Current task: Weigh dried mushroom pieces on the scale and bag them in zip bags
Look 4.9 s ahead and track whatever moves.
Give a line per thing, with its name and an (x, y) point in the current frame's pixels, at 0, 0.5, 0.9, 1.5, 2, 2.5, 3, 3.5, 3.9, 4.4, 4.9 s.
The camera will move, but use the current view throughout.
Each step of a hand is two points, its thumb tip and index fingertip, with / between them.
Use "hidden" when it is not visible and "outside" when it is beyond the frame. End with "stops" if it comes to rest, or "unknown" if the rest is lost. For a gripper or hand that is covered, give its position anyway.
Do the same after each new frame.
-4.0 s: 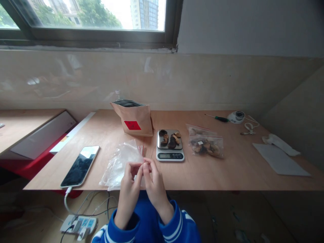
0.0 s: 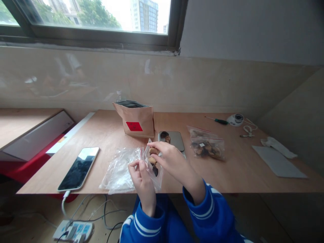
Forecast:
clear zip bag: (153, 168) (153, 163) (154, 162) (156, 151) (150, 156) (152, 156) (150, 161) (154, 160) (173, 169) (173, 173) (173, 171)
brown dried mushroom piece: (153, 151) (148, 156) (149, 154) hidden hidden hidden hidden hidden hidden hidden hidden
dark and tan dried mushroom piece: (168, 140) (168, 140) (169, 141) (159, 143) (153, 163) (155, 163) hidden hidden hidden hidden hidden
dark curled dried mushroom piece: (164, 136) (164, 136) (164, 136) (164, 136) (164, 136) (164, 133) (150, 158) (153, 160) hidden hidden hidden
left hand: (142, 160)/(142, 165) (142, 159)/(140, 164) (144, 158)/(142, 163) (144, 147)/(145, 150) (136, 152)/(139, 150) (136, 152)/(139, 152) (137, 155)/(137, 156) (148, 156)/(146, 159) (155, 157)/(155, 151) (153, 162)/(152, 159) (155, 164)/(153, 163)
right hand: (153, 155)/(145, 145) (166, 138)/(166, 131) (169, 144)/(168, 142) (160, 143)/(159, 145) (155, 148)/(150, 150) (164, 134)/(161, 132) (157, 145)/(154, 135) (160, 173)/(158, 159) (187, 168)/(178, 163) (195, 166)/(192, 164) (194, 166)/(192, 163)

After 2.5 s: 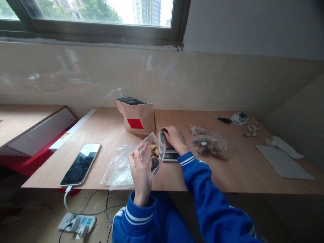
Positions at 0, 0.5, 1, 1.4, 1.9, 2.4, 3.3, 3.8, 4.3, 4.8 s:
clear zip bag: (152, 154) (150, 159) (154, 159) (173, 167) (173, 172) stops
dark curled dried mushroom piece: (165, 131) (150, 156) (153, 158) hidden hidden hidden hidden hidden hidden hidden
left hand: (136, 149)/(139, 150) (137, 153)/(137, 154) (147, 154)/(146, 157) (156, 156)/(155, 150) (153, 160)/(152, 157) (155, 162)/(153, 161) (155, 163)/(155, 162) (159, 164)/(159, 162) stops
right hand: (165, 132)/(162, 130) (157, 144)/(154, 133) (160, 171)/(158, 157) (188, 167)/(178, 162) (196, 165)/(193, 163) (195, 165)/(193, 162) (197, 165)/(195, 163) (192, 165)/(191, 162) (187, 165)/(185, 162) (188, 165)/(187, 163)

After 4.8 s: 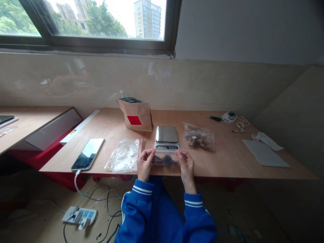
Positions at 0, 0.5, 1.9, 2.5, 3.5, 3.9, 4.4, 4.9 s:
left hand: (155, 152)/(155, 150) (154, 152)/(153, 149) (156, 153)/(155, 152) (159, 155)/(159, 152) (162, 157)/(162, 155) (162, 155)/(163, 154) (163, 158)/(164, 155) (161, 156)/(162, 154)
right hand: (178, 152)/(178, 152) (174, 153)/(173, 152) (174, 153)/(173, 152) (171, 154)/(170, 153) (168, 156)/(167, 155) (169, 154)/(169, 154) (166, 157)/(166, 156) (170, 154)/(171, 149)

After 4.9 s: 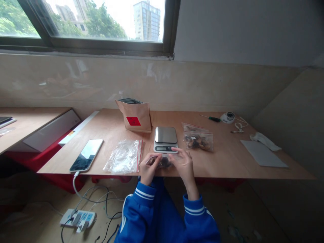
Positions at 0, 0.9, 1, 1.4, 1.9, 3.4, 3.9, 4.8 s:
clear zip bag: (164, 161) (168, 158) (169, 157) (173, 155) (198, 145) stops
kraft paper pouch with red label: (135, 115) (135, 115) (135, 115) (135, 115) (135, 115) (139, 130) stops
left hand: (160, 157)/(161, 155) (160, 148)/(163, 154) (157, 145)/(162, 151) (161, 138)/(168, 147) (167, 136)/(171, 138) (128, 136)/(131, 134) (129, 133)/(131, 130) (125, 130)/(127, 128)
right hand: (169, 155)/(171, 150) (170, 149)/(171, 152) (172, 149)/(172, 153) (185, 146)/(186, 150) (210, 137)/(212, 134) unknown

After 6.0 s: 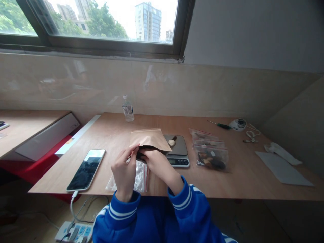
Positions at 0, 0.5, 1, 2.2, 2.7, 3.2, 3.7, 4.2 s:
orange-brown dried mushroom piece: (142, 156) (180, 146) (180, 145) stops
golden dried mushroom piece: hidden hidden hidden hidden (150, 158) (171, 148) (169, 148) (168, 148)
left hand: (137, 149)/(139, 145) (133, 146)/(134, 142) (138, 147)/(139, 143) (139, 154)/(141, 148) (136, 147)/(137, 143) (135, 142)/(135, 140) (135, 144)/(135, 140) (136, 141)/(135, 139)
right hand: (143, 156)/(135, 153) (182, 148)/(179, 147) (172, 158)/(159, 158) (148, 155)/(144, 152) (158, 162)/(154, 155) (173, 152)/(171, 147) (171, 150)/(171, 148) (179, 139)/(179, 138)

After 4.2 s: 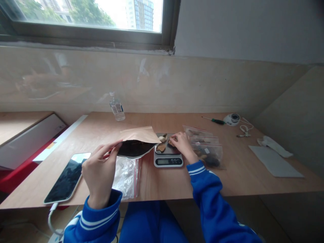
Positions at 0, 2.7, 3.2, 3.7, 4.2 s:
kraft paper pouch with red label: (138, 140) (140, 148) (140, 147) (140, 147) (137, 147)
small dark dried mushroom piece: hidden hidden (136, 167) (140, 169) (174, 152)
left hand: (120, 144)/(121, 142) (130, 161)/(131, 156) (129, 161)/(129, 156) (129, 159)/(129, 154) (118, 152)/(118, 147)

